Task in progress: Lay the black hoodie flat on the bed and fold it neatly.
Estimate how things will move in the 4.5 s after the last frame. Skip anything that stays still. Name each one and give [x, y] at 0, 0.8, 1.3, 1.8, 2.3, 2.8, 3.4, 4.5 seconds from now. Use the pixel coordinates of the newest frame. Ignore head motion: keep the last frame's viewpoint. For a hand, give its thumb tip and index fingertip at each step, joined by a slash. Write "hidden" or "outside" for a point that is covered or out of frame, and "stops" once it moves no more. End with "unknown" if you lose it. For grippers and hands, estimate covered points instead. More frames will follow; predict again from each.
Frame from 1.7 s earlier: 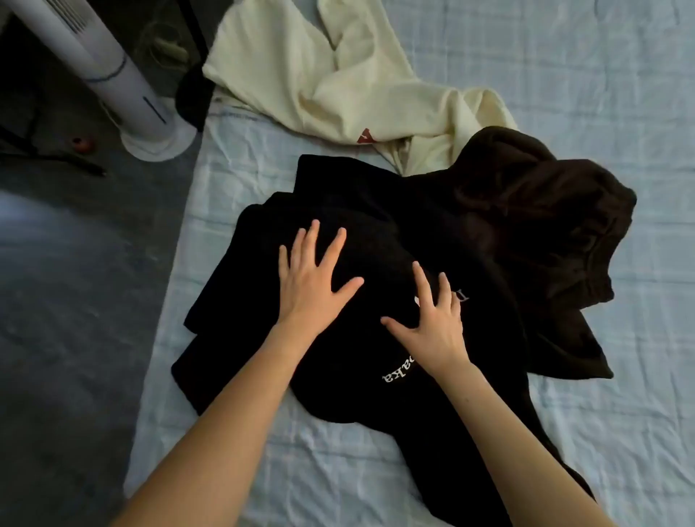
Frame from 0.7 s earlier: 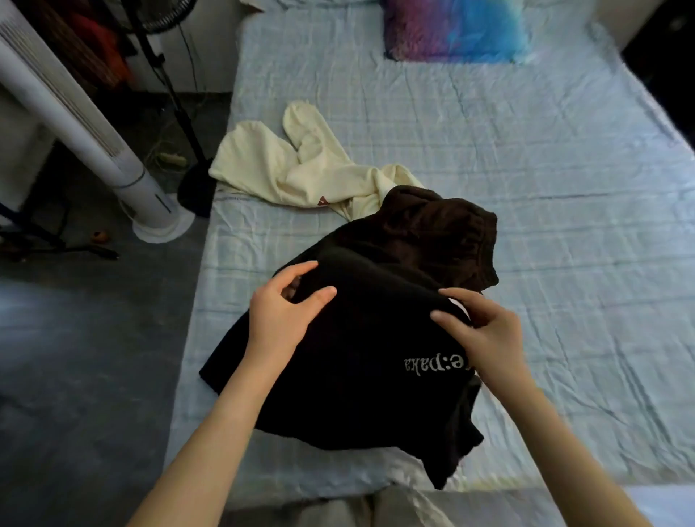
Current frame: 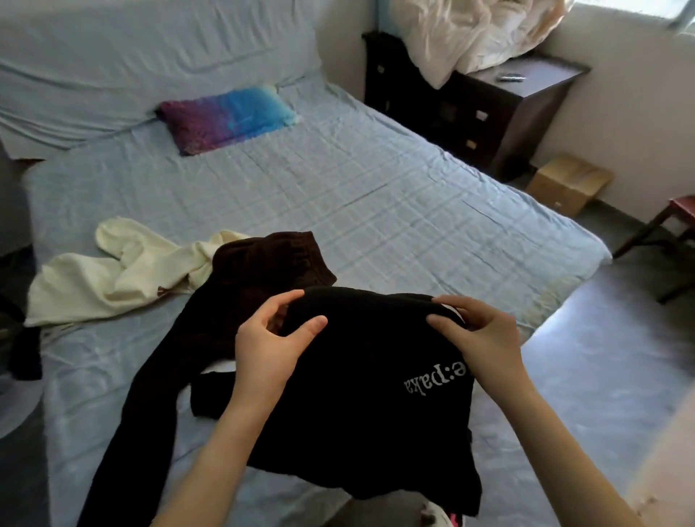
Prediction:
black hoodie with white lettering: [369, 386] [529, 229] [515, 174] [486, 249] [479, 269] [478, 247] [435, 223] [434, 234]
left hand: [324, 320]/[306, 293] [481, 191]/[462, 183] [491, 170]/[472, 174] [488, 253]/[478, 252] [445, 229]/[418, 228] [431, 212]/[434, 200] [396, 190]/[377, 178] [403, 217]/[397, 217]
right hand: [426, 318]/[433, 301] [546, 168]/[549, 159] [494, 127]/[488, 120] [482, 225]/[471, 219] [480, 224]/[477, 214] [480, 206]/[477, 191] [420, 182]/[415, 171] [414, 215]/[406, 203]

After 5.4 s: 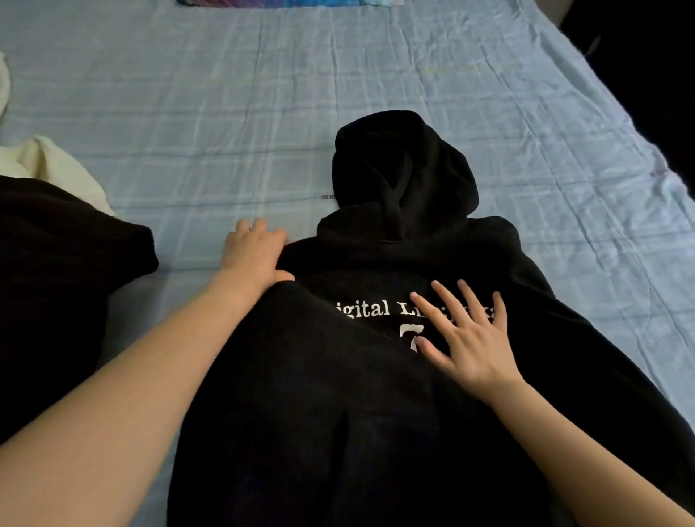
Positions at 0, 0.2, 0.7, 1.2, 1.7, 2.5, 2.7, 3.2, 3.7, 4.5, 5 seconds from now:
black hoodie with white lettering: [402, 386] [404, 388] [406, 394] [421, 413] [463, 459] [471, 481] [513, 496] outside [506, 463] [567, 473] outside
left hand: [292, 268]/[281, 235] [398, 303]/[392, 259] [371, 330]/[363, 278] [509, 367]/[494, 321] [616, 411]/[569, 377] [597, 424]/[571, 362] [583, 411]/[574, 354] [642, 401]/[602, 344] [667, 425]/[630, 371] outside/[661, 385] outside
right hand: [418, 338]/[417, 299] [421, 332]/[420, 292] [440, 334]/[439, 291] [618, 355]/[592, 322] [612, 437]/[608, 397] [668, 473]/[662, 448] outside outside outside outside outside

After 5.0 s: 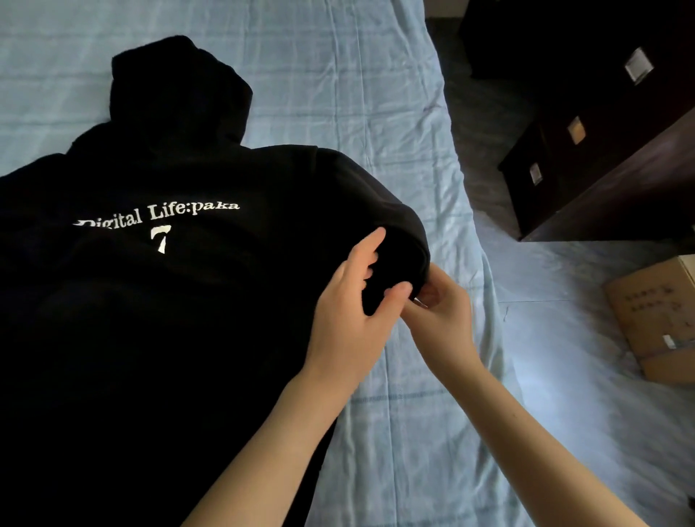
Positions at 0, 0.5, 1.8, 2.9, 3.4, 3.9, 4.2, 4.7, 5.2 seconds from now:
black hoodie with white lettering: [152, 315] [163, 319] [107, 343] [152, 384] [167, 416] [147, 429] [146, 417] [107, 451] [112, 443]
left hand: [407, 283]/[386, 228] [404, 240]/[378, 186] [224, 505]/[237, 445] outside outside outside outside outside outside
right hand: [390, 292]/[388, 275] [471, 284]/[468, 233] [253, 502]/[265, 435] outside/[384, 518] outside outside outside outside outside/[68, 498]

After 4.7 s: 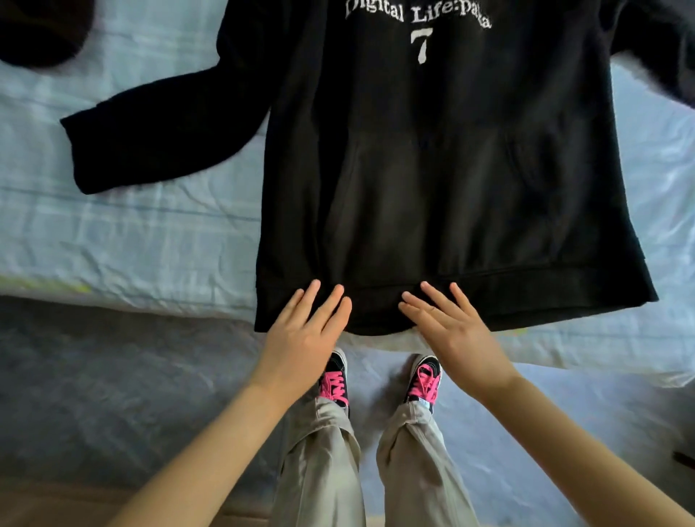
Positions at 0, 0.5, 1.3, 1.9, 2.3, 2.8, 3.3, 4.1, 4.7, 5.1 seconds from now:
black hoodie with white lettering: [434, 125] [424, 129] [391, 102] [285, 30] [213, 36] [135, 6] [216, 36] [164, 39] outside outside
left hand: [325, 322]/[339, 302] [305, 236]/[298, 199] [211, 81]/[190, 53] [5, 33]/outside outside outside [86, 89]/[133, 98] outside outside outside
right hand: [433, 332]/[405, 302] [353, 221]/[356, 185] [269, 65]/[270, 13] [158, 86]/[180, 66] [78, 133]/[103, 114] [42, 113]/[33, 53] [115, 119]/[115, 51] outside/[34, 99] outside outside/[2, 71]

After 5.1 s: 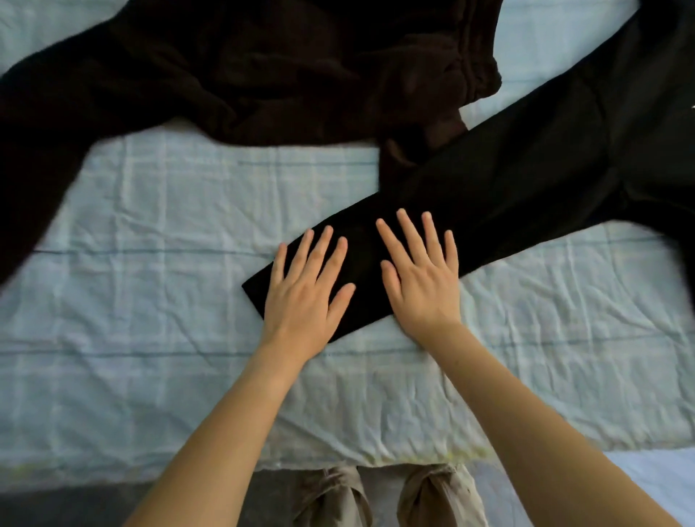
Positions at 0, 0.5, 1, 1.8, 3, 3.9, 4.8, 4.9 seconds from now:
black hoodie with white lettering: [646, 158] [532, 176] [541, 187] outside outside outside outside outside
left hand: [347, 283]/[337, 243] [297, 313]/[241, 285] [313, 316]/[274, 269] outside outside outside outside outside
right hand: [389, 259]/[388, 221] [388, 268]/[387, 230] [384, 305]/[356, 275] outside outside outside outside outside

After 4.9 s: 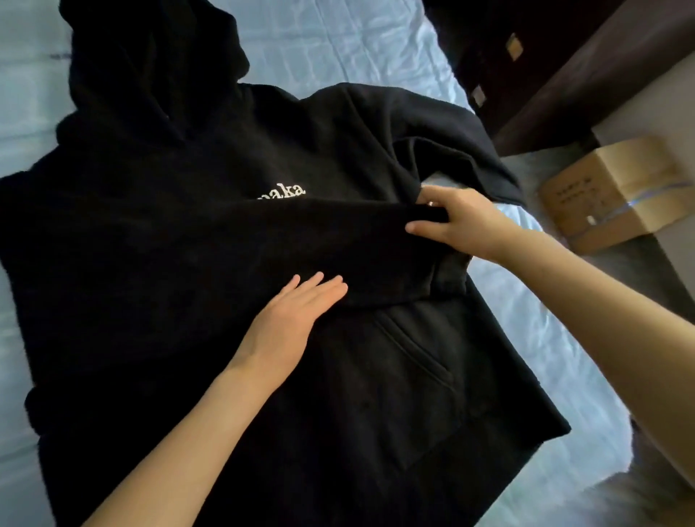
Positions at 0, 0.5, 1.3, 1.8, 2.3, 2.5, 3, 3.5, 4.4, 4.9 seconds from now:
black hoodie with white lettering: [255, 293] [277, 310] [276, 317] [296, 274] [340, 228] [363, 209] [352, 216] [374, 208] [439, 221] [319, 325]
left hand: [304, 311]/[339, 275] [267, 294]/[266, 253] [227, 303]/[221, 263] [290, 261]/[270, 227] [476, 171]/[478, 154] [504, 173]/[500, 165] [516, 180]/[505, 156] [499, 193]/[492, 170] [638, 122]/[618, 67] [299, 182]/[268, 134]
right hand: [407, 228]/[417, 217] [350, 308]/[339, 267] [374, 315]/[369, 276] [415, 278]/[413, 237] [522, 193]/[548, 172] [546, 167]/[566, 172] [575, 201]/[560, 197] [609, 177]/[598, 158] [583, 152]/[587, 123] [337, 239]/[327, 177]

